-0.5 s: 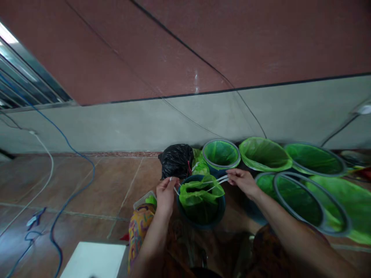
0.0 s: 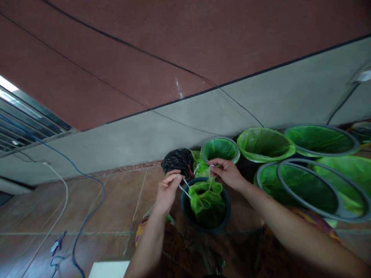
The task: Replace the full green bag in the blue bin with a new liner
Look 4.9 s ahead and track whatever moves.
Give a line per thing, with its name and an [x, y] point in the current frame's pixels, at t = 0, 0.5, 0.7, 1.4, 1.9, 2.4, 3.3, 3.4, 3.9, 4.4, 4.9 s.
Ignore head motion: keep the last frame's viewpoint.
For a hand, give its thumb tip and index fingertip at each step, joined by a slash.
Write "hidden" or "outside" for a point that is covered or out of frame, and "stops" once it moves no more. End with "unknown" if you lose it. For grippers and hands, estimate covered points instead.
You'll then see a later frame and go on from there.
left hand: [181, 177]/[184, 180] [199, 173]/[205, 173] [195, 176]/[198, 174] [204, 183]/[204, 186] [208, 187]/[207, 197] [204, 187]/[206, 187] [201, 187]/[205, 186] [201, 186]/[204, 189] [200, 186]/[203, 191] [196, 179]/[195, 187] [202, 185]/[200, 182]
right hand: [208, 170]/[206, 167] [191, 184]/[195, 185] [196, 171]/[199, 179] [197, 180]/[191, 177] [201, 171]/[202, 164] [214, 201]/[213, 205] [202, 190]/[199, 190] [203, 190]/[200, 191] [210, 181]/[207, 183] [209, 176]/[206, 179] [206, 179]/[203, 181]

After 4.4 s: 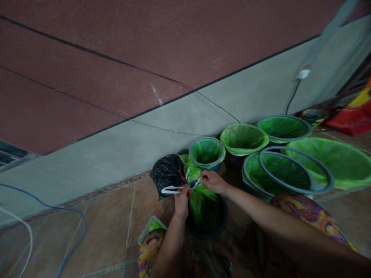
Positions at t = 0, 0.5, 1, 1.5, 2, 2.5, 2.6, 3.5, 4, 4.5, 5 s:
full green bag with white drawstring: [205, 206] [205, 206] [206, 207] [206, 210] [205, 211] [207, 212] [207, 213] [205, 209] [205, 210] [203, 211] [184, 166]
left hand: [189, 185]/[190, 193] [196, 189]/[193, 187] [200, 187]/[199, 192] [199, 188]/[196, 190] [198, 192]/[195, 191] [197, 190]/[198, 192] [197, 190]/[198, 193] [194, 198]/[191, 195] [206, 201]/[199, 205] [192, 187]/[194, 187] [154, 182]/[149, 178]
right hand: [201, 179]/[199, 181] [199, 183]/[197, 185] [201, 170]/[197, 166] [202, 189]/[201, 191] [202, 192]/[202, 195] [199, 191]/[199, 196] [198, 191]/[199, 197] [210, 191]/[205, 190] [212, 217]/[203, 202] [203, 194]/[199, 196] [179, 147]/[180, 148]

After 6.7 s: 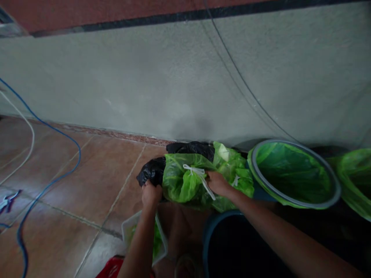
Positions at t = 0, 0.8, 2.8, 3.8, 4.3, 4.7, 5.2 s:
full green bag with white drawstring: [187, 181] [192, 197] [173, 235] stops
left hand: [160, 187]/[153, 181] [180, 199]/[172, 186] unknown
right hand: [208, 181]/[201, 178] [216, 180]/[217, 182] [315, 247]/[306, 228] unknown

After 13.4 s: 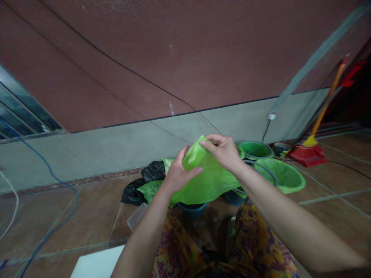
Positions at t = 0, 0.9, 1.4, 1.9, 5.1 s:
new green bin liner: [204, 176] [176, 165] [186, 196] [173, 178] [199, 194]
right hand: [200, 142]/[200, 144] [226, 151]/[231, 153] [244, 163]/[230, 167] [185, 146]/[178, 149] [206, 182]/[207, 185]

